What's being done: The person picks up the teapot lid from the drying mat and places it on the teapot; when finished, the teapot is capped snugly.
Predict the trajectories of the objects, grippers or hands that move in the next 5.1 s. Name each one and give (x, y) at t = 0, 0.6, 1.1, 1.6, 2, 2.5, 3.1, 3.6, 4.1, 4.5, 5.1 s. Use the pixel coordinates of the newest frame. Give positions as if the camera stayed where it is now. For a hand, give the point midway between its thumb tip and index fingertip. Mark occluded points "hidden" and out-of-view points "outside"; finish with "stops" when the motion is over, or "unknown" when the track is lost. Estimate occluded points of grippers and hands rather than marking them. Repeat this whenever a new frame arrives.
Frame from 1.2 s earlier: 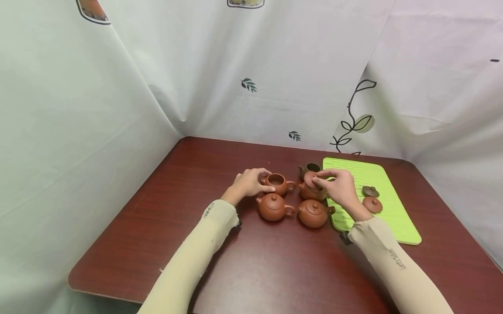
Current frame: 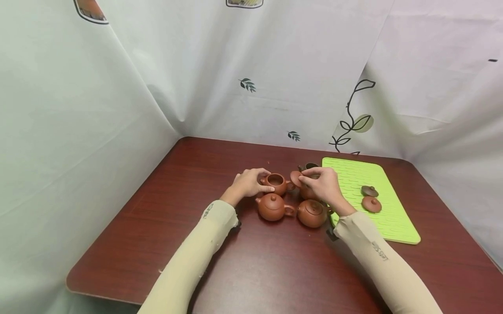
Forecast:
reddish-brown clay teapot lid: (297, 179) (291, 178) (287, 178) (279, 176) (276, 177) stops
right hand: (298, 176) (292, 175) (287, 176) (279, 175) (277, 176) stops

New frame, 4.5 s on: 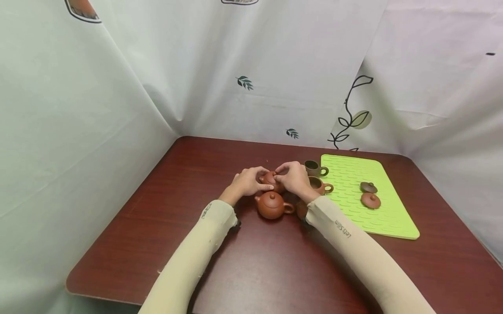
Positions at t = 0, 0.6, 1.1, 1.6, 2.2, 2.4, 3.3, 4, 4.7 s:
left hand: (269, 180) (269, 180) (269, 180) (267, 177) (289, 178) (299, 179) (305, 184) stops
right hand: (272, 175) (272, 176) (274, 174) (282, 173) (298, 175) (309, 175) (339, 182) (357, 186) (368, 192)

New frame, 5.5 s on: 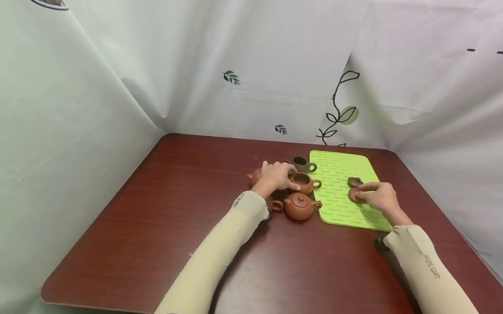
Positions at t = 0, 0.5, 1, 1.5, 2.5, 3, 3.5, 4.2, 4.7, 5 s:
reddish-brown clay teapot lid: (358, 194) (357, 195) (356, 194) (350, 189) (337, 181) (327, 177) (314, 177) (305, 176) stops
right hand: (357, 192) (357, 194) (356, 192) (351, 187) (340, 179) (329, 174) (315, 173) (306, 174) stops

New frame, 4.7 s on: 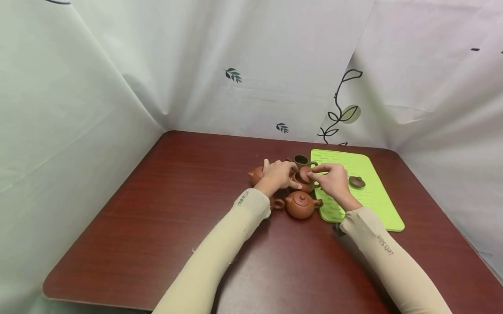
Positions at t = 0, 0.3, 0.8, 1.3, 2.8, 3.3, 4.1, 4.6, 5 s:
left hand: (298, 178) (298, 179) (297, 179) (297, 179) (297, 158) (297, 155) (298, 160) stops
right hand: (308, 172) (307, 173) (304, 174) (302, 174) (336, 169) (350, 169) (360, 174) (359, 178) (358, 178)

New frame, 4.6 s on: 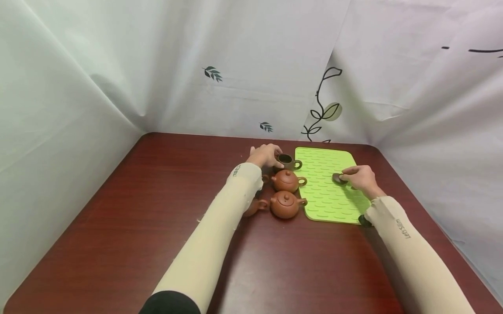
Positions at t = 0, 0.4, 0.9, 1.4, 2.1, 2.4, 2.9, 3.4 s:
dark clay teapot lid: (340, 179) (339, 179) (330, 176) (321, 170) (312, 166) (310, 164) (305, 162) (300, 158)
right hand: (341, 175) (340, 175) (330, 172) (321, 167) (312, 164) (309, 163) (305, 161) (299, 157)

